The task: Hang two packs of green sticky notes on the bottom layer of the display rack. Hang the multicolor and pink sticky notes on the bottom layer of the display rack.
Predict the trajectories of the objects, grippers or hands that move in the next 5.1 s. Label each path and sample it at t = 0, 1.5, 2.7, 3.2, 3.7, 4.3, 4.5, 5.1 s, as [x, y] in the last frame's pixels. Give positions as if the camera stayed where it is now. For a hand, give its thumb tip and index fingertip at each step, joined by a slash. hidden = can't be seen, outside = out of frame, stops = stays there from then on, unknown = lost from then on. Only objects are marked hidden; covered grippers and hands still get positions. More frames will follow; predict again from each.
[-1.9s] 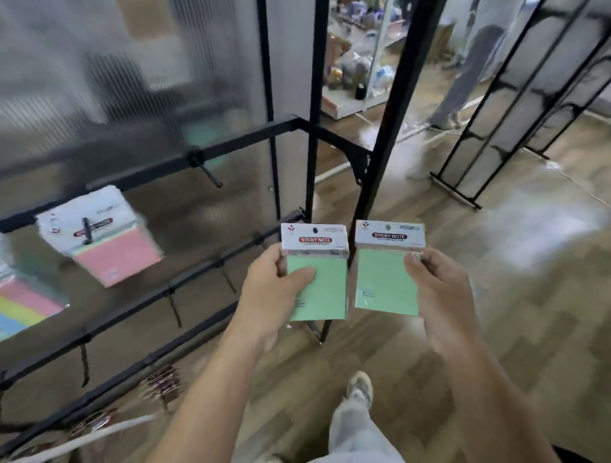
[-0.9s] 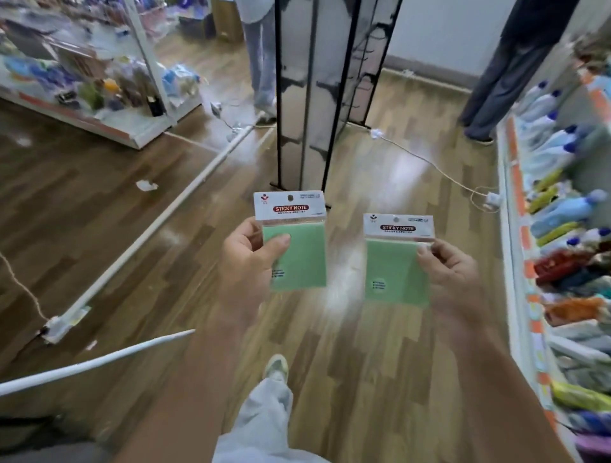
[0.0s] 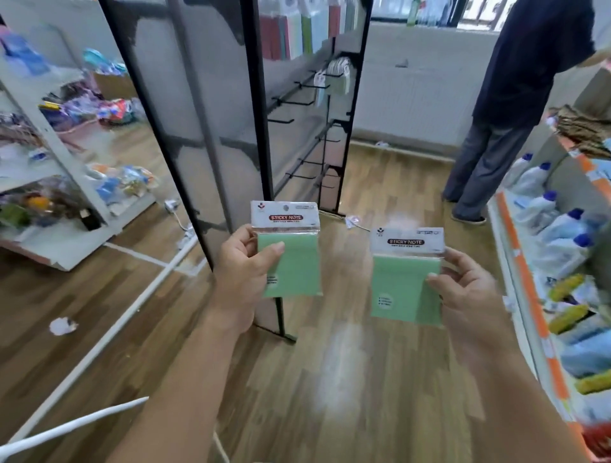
green sticky note pack: [287, 248] [353, 89] [337, 93] [327, 91] [323, 87] [323, 87] [323, 87] hidden
green sticky note pack: [407, 275] [377, 77] [360, 72] [354, 74] [362, 63] [375, 57] hidden hidden
left hand: [282, 246]/[281, 232] [352, 83]/[352, 68] [340, 88]/[332, 77] [335, 89]/[324, 75] [345, 77]/[335, 66] [373, 108]/[361, 105] [382, 126]/[369, 124] [403, 212]/[396, 226]
right hand: [430, 278]/[423, 252] [382, 76]/[375, 67] [358, 72]/[350, 66] [352, 78]/[344, 68] [358, 64]/[352, 55] [372, 93]/[355, 89] [377, 110]/[359, 109] [383, 191]/[361, 198]

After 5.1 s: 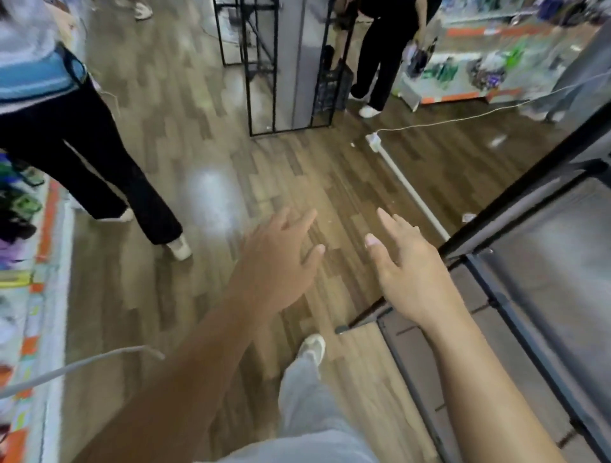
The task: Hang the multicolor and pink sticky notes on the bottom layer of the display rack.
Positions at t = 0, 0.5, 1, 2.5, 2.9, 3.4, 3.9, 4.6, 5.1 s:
left hand: [321, 241]/[313, 202] [281, 85]/[271, 69] outside outside outside outside outside outside outside
right hand: [370, 235]/[380, 205] [319, 67]/[323, 57] outside outside outside outside outside outside outside

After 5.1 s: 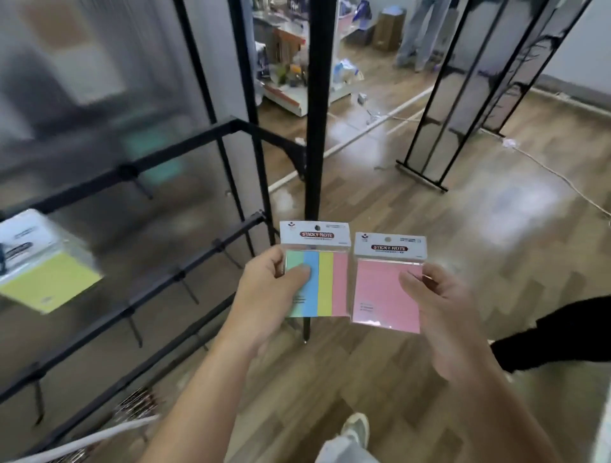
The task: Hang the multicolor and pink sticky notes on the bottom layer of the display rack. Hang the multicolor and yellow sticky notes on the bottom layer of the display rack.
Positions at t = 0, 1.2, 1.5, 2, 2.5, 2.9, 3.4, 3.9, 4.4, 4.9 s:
multicolor sticky note pack (green, blue, yellow, pink stripes): [315, 269] [503, 84] [552, 58] [582, 29] [601, 10] [588, 11] [558, 16] [549, 22] [536, 26] [525, 12]
pink sticky note pack: [389, 283] [577, 82] outside outside outside outside outside outside outside outside
left hand: [302, 268]/[315, 254] [511, 64]/[518, 59] [566, 38]/[572, 33] [595, 9]/[597, 6] outside outside outside outside outside outside
right hand: [401, 273]/[391, 262] [587, 78]/[587, 70] outside outside outside outside outside outside outside outside

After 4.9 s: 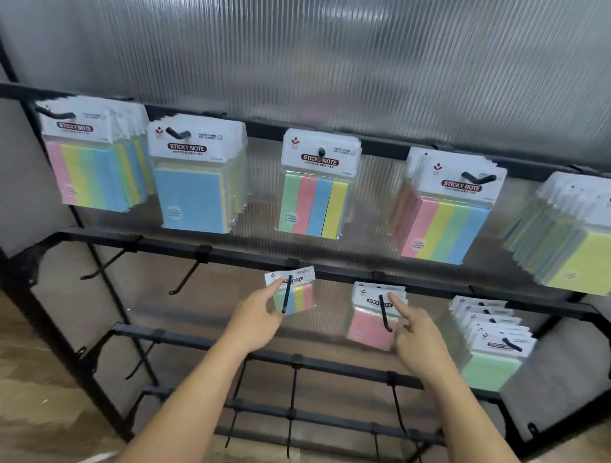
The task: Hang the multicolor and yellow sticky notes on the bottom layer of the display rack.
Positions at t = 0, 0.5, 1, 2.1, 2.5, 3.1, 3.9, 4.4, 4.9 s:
left hand: [278, 309]/[282, 271] [225, 328]/[218, 284] outside outside outside outside outside outside outside
right hand: [403, 327]/[388, 289] [302, 309]/[294, 277] outside outside outside outside outside outside outside

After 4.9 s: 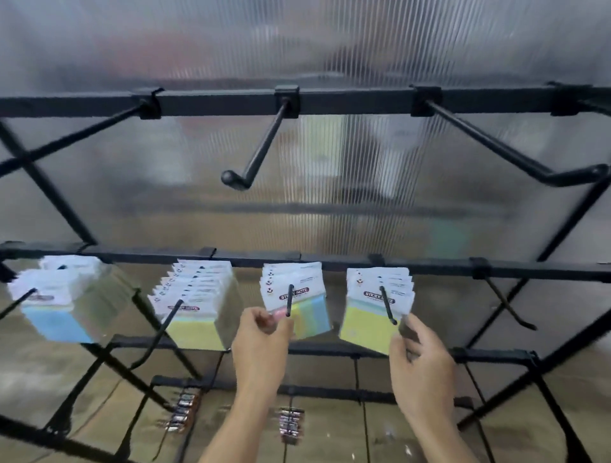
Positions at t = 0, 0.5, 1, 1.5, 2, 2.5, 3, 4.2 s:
multicolor sticky note pack (pink, yellow, green, blue stripes): [299, 309] [289, 351] [293, 393] outside outside outside outside hidden
yellow sticky note pack: [374, 319] [367, 342] [384, 450] outside outside hidden hidden hidden
left hand: [287, 315]/[275, 320] [274, 338]/[286, 335] [270, 389]/[278, 372] outside outside outside outside unknown
right hand: [397, 338]/[399, 317] [364, 347]/[363, 354] [396, 450]/outside outside unknown

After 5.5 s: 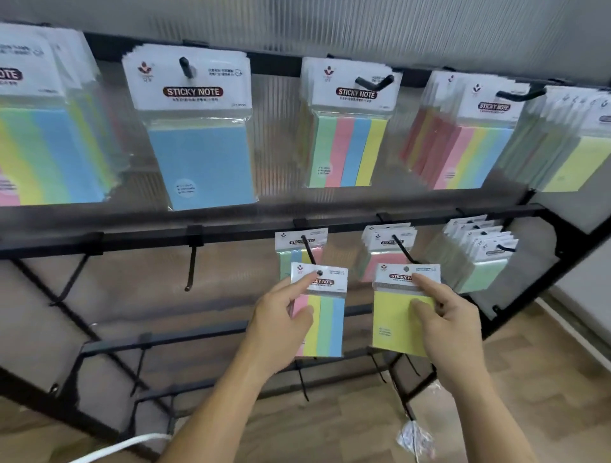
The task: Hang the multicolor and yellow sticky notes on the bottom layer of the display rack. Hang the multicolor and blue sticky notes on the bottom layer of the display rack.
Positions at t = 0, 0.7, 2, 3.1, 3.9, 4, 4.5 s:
multicolor sticky note pack (pink, yellow, green, blue stripes): [318, 310] [324, 290] [326, 260] hidden hidden hidden hidden
yellow sticky note pack: [405, 310] [423, 299] [413, 265] hidden hidden hidden hidden
left hand: [306, 304]/[318, 267] [308, 289]/[305, 256] [214, 339]/[179, 307] outside unknown
right hand: [417, 302]/[410, 272] [426, 291]/[422, 261] [276, 305]/[248, 275] outside unknown

